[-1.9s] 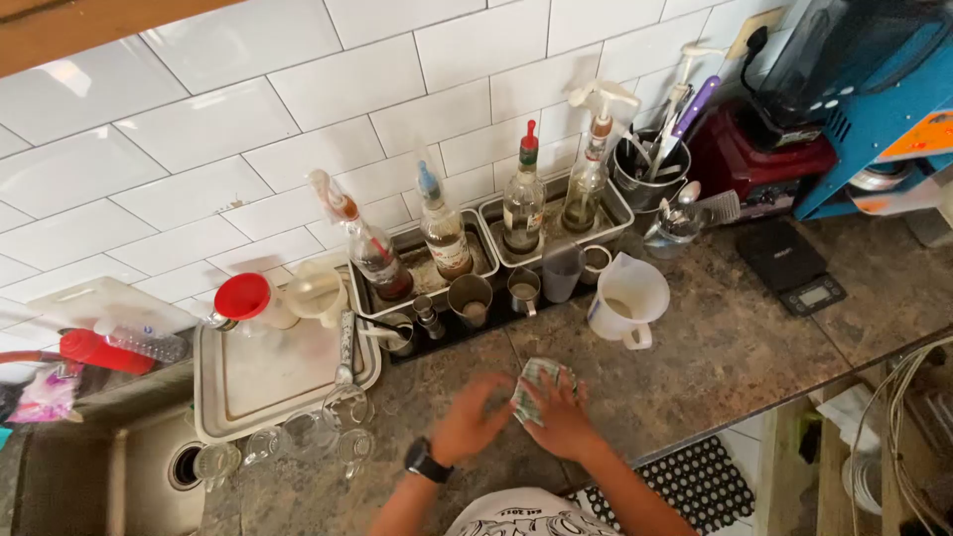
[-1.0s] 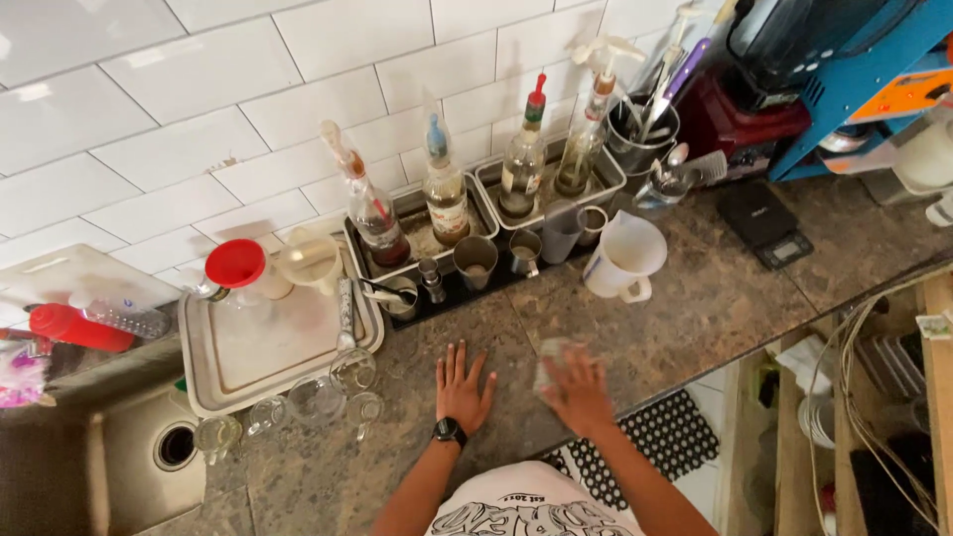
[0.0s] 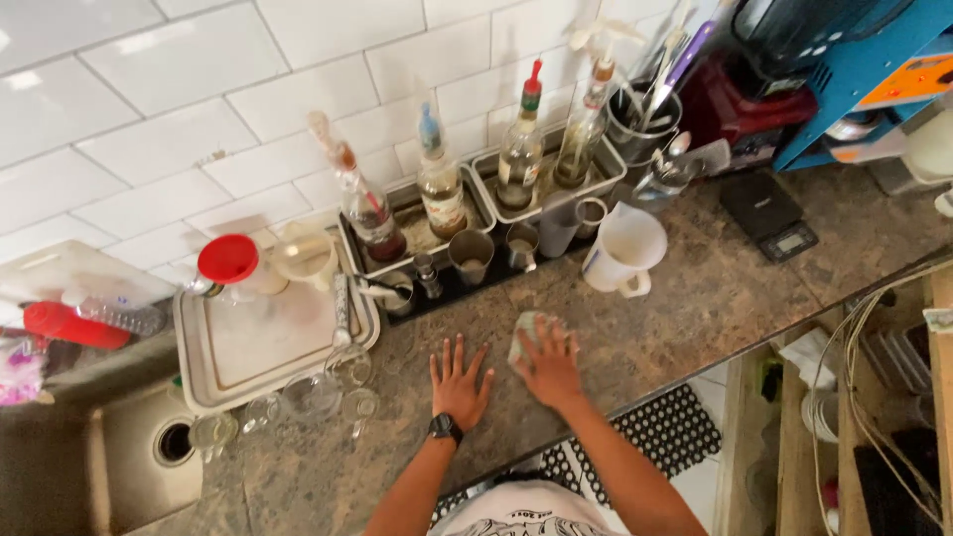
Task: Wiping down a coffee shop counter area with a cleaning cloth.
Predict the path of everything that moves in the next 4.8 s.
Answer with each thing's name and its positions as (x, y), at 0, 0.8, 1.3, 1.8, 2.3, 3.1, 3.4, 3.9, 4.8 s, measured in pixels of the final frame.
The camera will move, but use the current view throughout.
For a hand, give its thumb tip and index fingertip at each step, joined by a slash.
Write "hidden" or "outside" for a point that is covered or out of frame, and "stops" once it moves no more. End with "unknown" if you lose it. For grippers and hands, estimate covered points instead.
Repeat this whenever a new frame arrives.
green striped cleaning cloth: (536, 341) (567, 338) (552, 343) (554, 338) (574, 346) (616, 337) (616, 337) (616, 337) (592, 318)
translucent plastic measuring jug: (624, 249) (624, 249) (624, 249) (624, 249) (624, 249) (629, 250) (651, 251) (678, 231) (678, 231)
left hand: (491, 370)/(486, 344) (503, 350)/(497, 330) (504, 345)/(499, 323) stops
right hand: (516, 360)/(517, 330) (547, 368)/(546, 334) (538, 375)/(530, 342) (537, 371)/(530, 338) (558, 382)/(555, 343) (638, 291)/(641, 282) (674, 281)/(669, 286) (642, 290)/(664, 276) (557, 326)/(578, 291)

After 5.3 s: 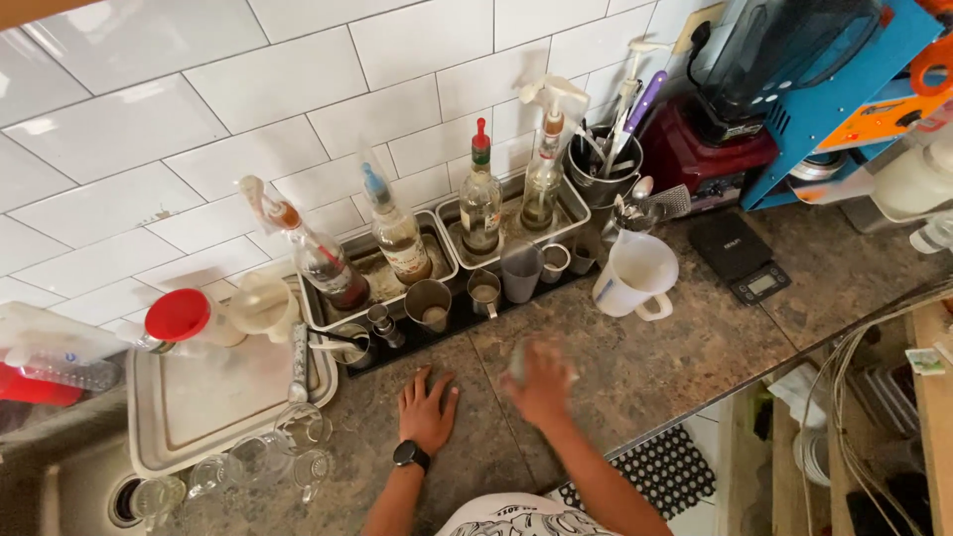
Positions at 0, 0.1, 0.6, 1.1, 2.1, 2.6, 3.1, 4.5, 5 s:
green striped cleaning cloth: (536, 365) (509, 385) (520, 381) (533, 374) (560, 375) (569, 372) (574, 376) (503, 422) (571, 400)
right hand: (501, 374)/(527, 336) (480, 405)/(491, 363) (490, 401)/(500, 359) (501, 390)/(517, 348) (524, 383)/(547, 347) (534, 383)/(555, 356) (534, 400)/(555, 357) (478, 448)/(484, 403) (534, 402)/(561, 373)

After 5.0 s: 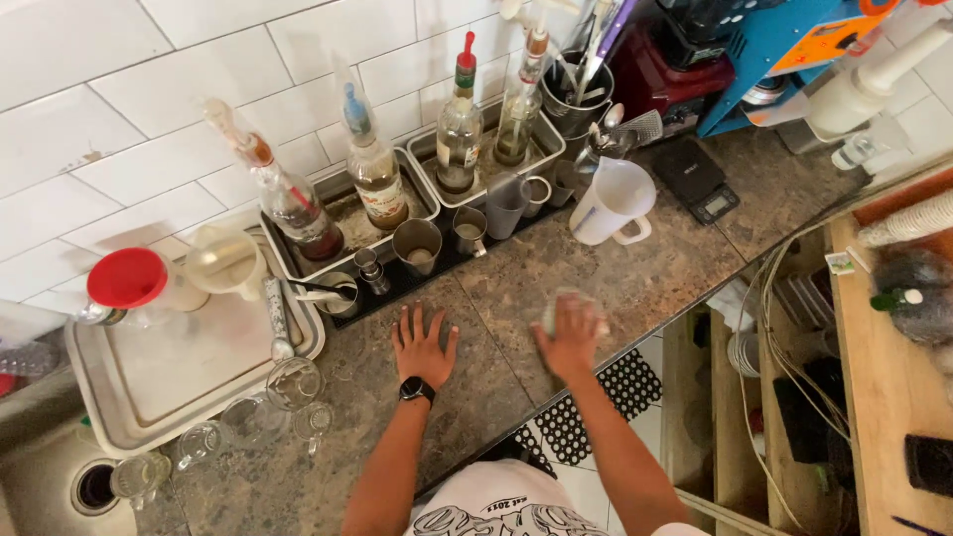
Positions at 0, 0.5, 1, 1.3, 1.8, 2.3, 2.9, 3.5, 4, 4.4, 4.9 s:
green striped cleaning cloth: (570, 317) (604, 302) (565, 328) (594, 292) (582, 292) (583, 310) (588, 309) (604, 303) (582, 321) (537, 318) (553, 308)
left hand: (456, 329)/(442, 310) (458, 323)/(446, 303) (464, 322)/(454, 302) (468, 321)/(455, 300) (479, 320)/(459, 297) (475, 316)/(460, 293) (473, 317)/(458, 295) stops
right hand: (535, 324)/(558, 294) (570, 314)/(589, 282) (541, 357)/(544, 315) (560, 308)/(582, 270) (548, 315)/(566, 273) (556, 339)/(563, 298) (563, 334)/(569, 294) (572, 324)/(583, 287) (557, 352)/(560, 309) (516, 350)/(513, 311) (521, 338)/(525, 301)

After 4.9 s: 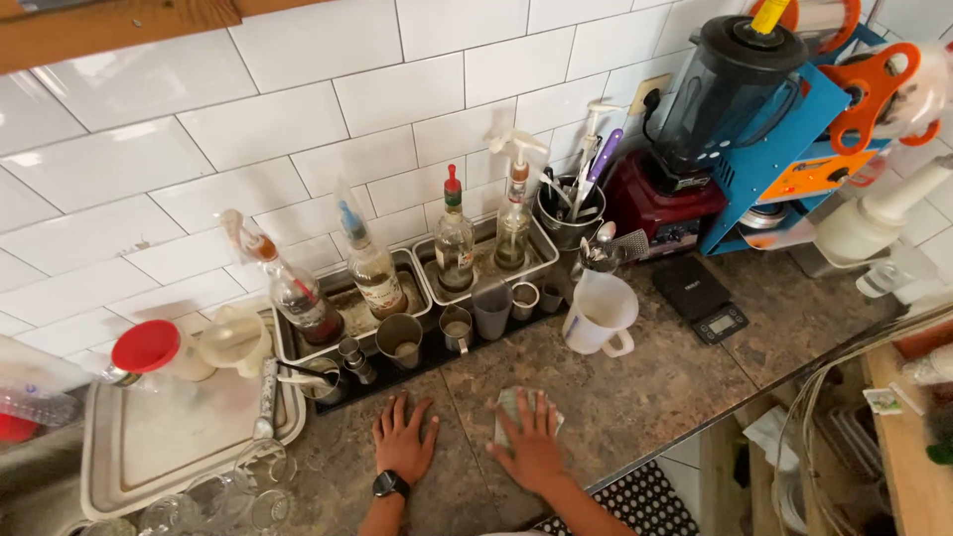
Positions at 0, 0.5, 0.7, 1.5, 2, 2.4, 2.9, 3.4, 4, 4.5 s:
green striped cleaning cloth: (524, 415) (589, 411) (514, 442) (538, 442) (467, 468) (520, 421) (551, 432) (519, 463) (529, 455) (505, 475)
right hand: (488, 446)/(498, 406) (555, 412)/(587, 386) (490, 471)/(493, 425) (509, 464)/(522, 421) (445, 503)/(449, 453) (488, 431)/(515, 393) (519, 446)/(539, 407) (497, 492)/(501, 446) (500, 482)/(508, 433) (485, 508)/(481, 458)

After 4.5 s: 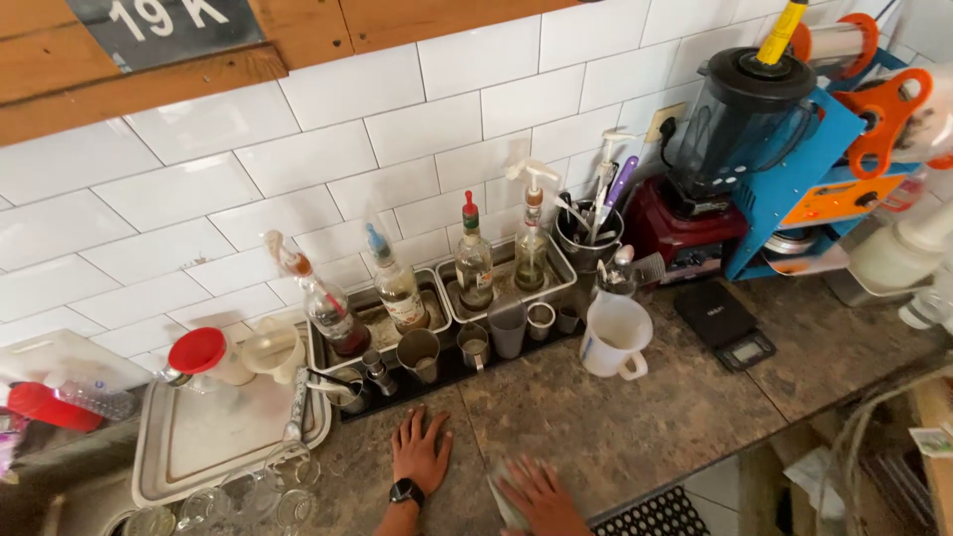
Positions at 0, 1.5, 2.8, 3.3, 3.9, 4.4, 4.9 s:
green striped cleaning cloth: (517, 493) (640, 441) (609, 430) (585, 436) (601, 448) (578, 445) (661, 425)
translucent plastic measuring jug: (615, 337) (631, 343) (671, 327) stops
left hand: (451, 434)/(446, 412) (483, 438)/(463, 414) (509, 420)/(496, 396) (511, 419)/(497, 396) (509, 419)/(491, 390) (505, 427)/(490, 401) (573, 425)/(557, 399)
right hand: (497, 525)/(494, 475) (659, 381)/(665, 369) (588, 454)/(590, 420) (573, 465)/(568, 430) (588, 474)/(593, 434) (567, 473)/(563, 438) (640, 447)/(649, 411)

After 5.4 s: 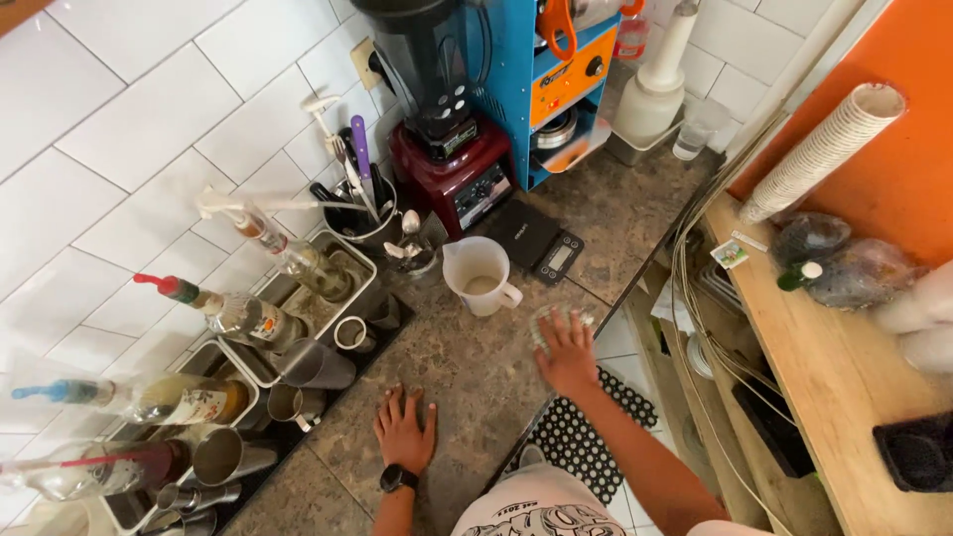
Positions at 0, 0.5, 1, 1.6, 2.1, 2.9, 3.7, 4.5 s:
green striped cleaning cloth: (560, 331) (543, 336) (565, 315) (549, 322) (522, 335) (522, 335) (532, 332) (505, 347)
translucent plastic measuring jug: (478, 275) (478, 275) (471, 275) (445, 283) stops
black digital scale: (535, 241) (535, 241) (535, 241) (535, 241) (535, 241) (529, 230) stops
left hand: (435, 405)/(420, 391) (493, 322)/(444, 278) (486, 306)/(447, 274) (473, 356)/(445, 330) (473, 358)/(450, 335) (473, 358)/(452, 334) (471, 359)/(449, 334) (465, 357)/(443, 333)
right hand: (535, 353)/(539, 319) (528, 363)/(522, 330) (544, 335)/(544, 304) (533, 348)/(524, 317) (516, 308)/(521, 274) (534, 278)/(571, 220) (517, 358)/(517, 322) (500, 374)/(492, 338)

